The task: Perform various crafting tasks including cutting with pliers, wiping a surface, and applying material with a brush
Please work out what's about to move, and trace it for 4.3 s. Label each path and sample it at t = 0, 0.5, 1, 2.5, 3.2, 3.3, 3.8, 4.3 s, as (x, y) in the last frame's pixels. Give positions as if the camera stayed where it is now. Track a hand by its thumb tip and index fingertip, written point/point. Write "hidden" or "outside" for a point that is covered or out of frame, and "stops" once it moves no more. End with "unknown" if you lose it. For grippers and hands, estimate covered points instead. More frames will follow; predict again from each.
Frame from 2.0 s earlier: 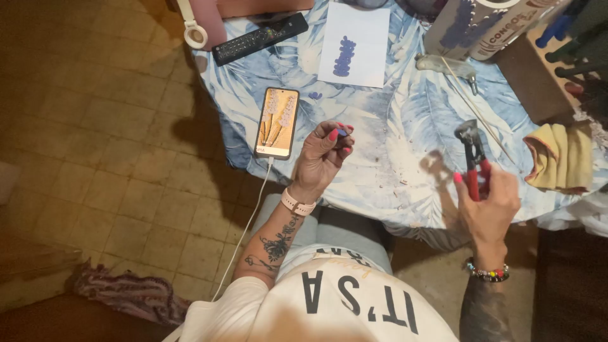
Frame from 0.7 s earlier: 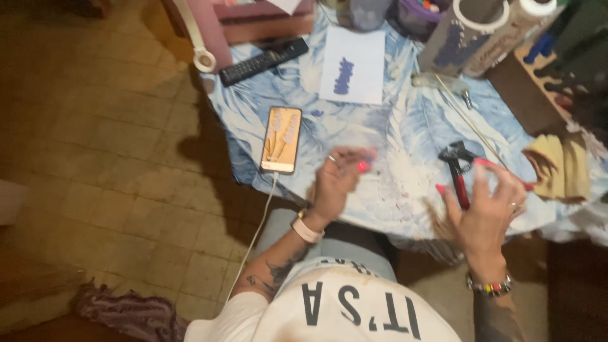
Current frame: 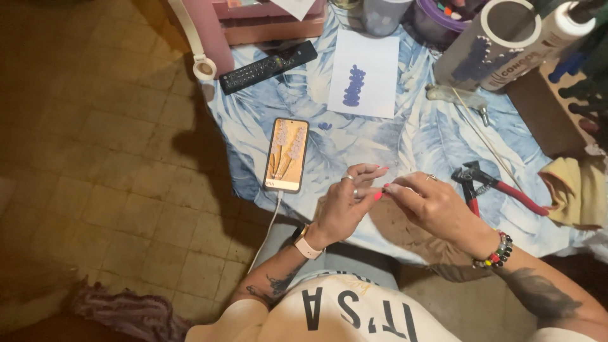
red-handled tile nippers: (483, 184) (483, 184) (483, 184) (483, 184) (495, 189) (511, 188) (375, 212) (380, 203)
small blue mosaic piece: (385, 190) (356, 156) (333, 129) stops
wooden skewer: (485, 137) (485, 137) (485, 137) (485, 137) (485, 137) (485, 137) (477, 127) (397, 189)
left hand: (374, 196)/(375, 169) (357, 169)/(355, 148) (382, 199)/(385, 188) (383, 203)/(386, 193) (432, 232)/(443, 214) (464, 249)/(449, 194) (394, 218)/(401, 193) (388, 214)/(389, 222)
right hand: (396, 190)/(395, 192) (383, 145)/(375, 142) (340, 126)/(336, 121) (370, 123)/(367, 114) (480, 218)/(492, 226) (496, 224)/(504, 235) (486, 157)/(506, 147) (432, 215)/(431, 212)

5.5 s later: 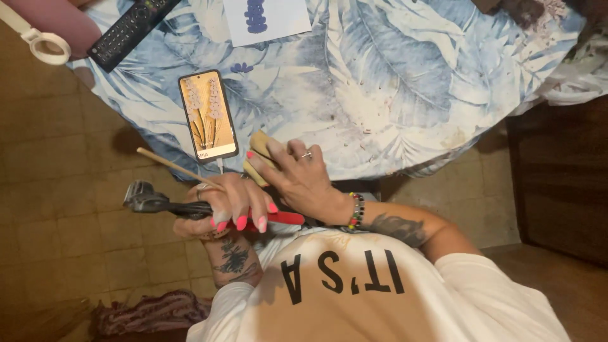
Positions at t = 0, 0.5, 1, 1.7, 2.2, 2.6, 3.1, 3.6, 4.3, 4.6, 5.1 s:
red-handled tile nippers: (195, 209) (220, 187) (217, 181) (217, 178) (217, 183) (227, 173) (244, 158) (230, 165) (226, 160) (240, 157) (260, 154)
wooden skewer: (195, 177) (235, 152) (236, 150) (240, 151) (241, 157) (252, 148) (269, 134) (255, 139) (251, 136) (268, 135) (286, 132)
yellow cloth: (266, 158) (411, 92) (397, 83) (375, 41) (410, 57) (320, 142) (503, 51) (308, 133) (347, 25) (402, 24) outside
left hand: (216, 229)/(220, 233) (242, 202)/(246, 204) (236, 194)/(253, 192) (237, 190)/(251, 178) (236, 195)/(247, 198) (248, 187)/(250, 191) (265, 169)/(269, 176) (250, 179)/(253, 179) (242, 169)/(254, 170) (261, 168)/(275, 159) (283, 163)/(294, 161)
right hand: (262, 176)/(250, 157) (403, 113)/(405, 89) (386, 81)/(404, 73) (372, 68)/(368, 28) (388, 78)/(413, 52) (331, 161)/(312, 142) (503, 66)/(495, 45) (315, 148)/(297, 133) (343, 43)/(343, 11) (397, 43)/(400, 13) outside

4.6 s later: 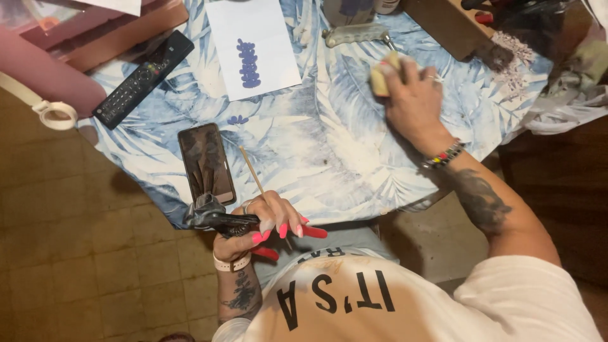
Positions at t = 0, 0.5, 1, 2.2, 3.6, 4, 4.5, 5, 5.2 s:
red-handled tile nippers: (239, 222) (259, 219) (269, 209) (317, 165) (396, 95) (400, 65) (406, 53) (401, 58) (401, 58)
wooden skewer: (265, 197) (283, 193) (290, 185) (336, 155) (399, 78) (370, 119) (392, 107) (405, 77) (460, 93)
yellow cloth: (387, 74) (403, 24) (482, 80) (486, 98) (511, 77) stops
left hand: (260, 234)/(272, 226) (280, 228)/(291, 225) (288, 218)/(295, 215) (345, 178)/(346, 161) (415, 96)/(424, 84) (386, 94)/(379, 85) (407, 99)/(412, 88) (424, 82)/(420, 52) (427, 165)/(436, 134)
right hand: (383, 92)/(383, 67) (404, 39)/(401, 13) (475, 96)/(492, 71) (429, 140)/(444, 106) (401, 150)/(422, 89) (423, 106)/(442, 69) (411, 92)/(452, 46) (424, 118)/(428, 97) (463, 88)/(458, 78)

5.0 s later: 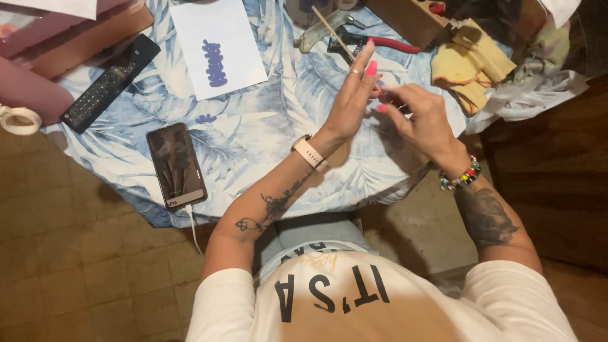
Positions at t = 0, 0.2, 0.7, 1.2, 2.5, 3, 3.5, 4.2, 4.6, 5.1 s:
wooden skewer: (361, 68) (419, 82) (389, 71) stops
peach-painted white board: hidden hidden hidden hidden hidden hidden (167, 8) (318, 150) (310, 147) (307, 145)
left hand: (374, 72)/(372, 43) (382, 151)/(388, 121) (373, 235)/(395, 196) (316, 229)/(331, 205) (246, 210)/(257, 189) (236, 212)/(250, 192) (259, 232)/(271, 213) (222, 279)/(250, 274) (169, 156)/(180, 141) (183, 131)/(179, 119)
right hand: (380, 107)/(382, 86) (419, 77)/(414, 68) (328, 95)/(324, 67) (273, 98)/(270, 59) unknown

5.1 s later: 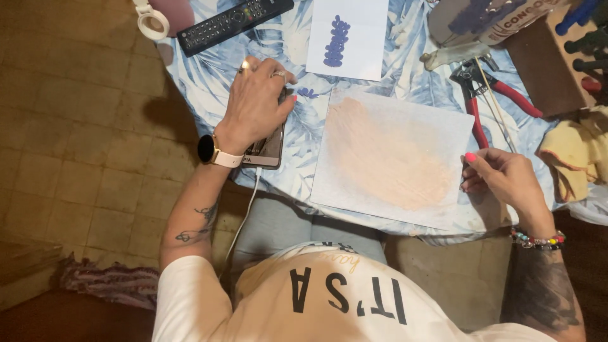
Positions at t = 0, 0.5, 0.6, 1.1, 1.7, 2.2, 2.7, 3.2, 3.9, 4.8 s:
left hand: (291, 96)/(291, 82) (297, 81)/(301, 68) (299, 77)/(303, 65) (297, 69)/(301, 58) (296, 97)/(286, 81) (307, 64)/(305, 48) (333, 6)/(335, 2) (329, 5)/(329, 10) (334, 4)/(331, 13) (338, 7)/(336, 13)
right hand: (468, 156)/(468, 168) (472, 143)/(470, 141) (464, 139)/(462, 136) (447, 128)/(443, 127) (443, 137)/(442, 135) (445, 138)/(441, 137) (441, 142)/(436, 139) (440, 143)/(437, 139) (441, 146)/(436, 142) (440, 148)/(435, 145)

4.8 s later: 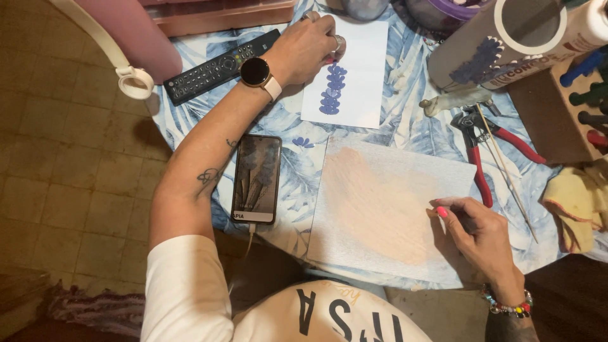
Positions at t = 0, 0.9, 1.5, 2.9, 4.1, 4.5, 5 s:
wooden skewer: (507, 172) (507, 172) (507, 172) (491, 75) (434, 15) stops
left hand: (334, 55)/(332, 60) (329, 52)/(328, 59) (331, 56)/(328, 57) (312, 84)/(309, 71) stops
right hand: (443, 211)/(437, 204) (444, 211)/(438, 204) (446, 210)/(439, 203) (426, 94)/(414, 99) (357, 43)/(349, 48) stops

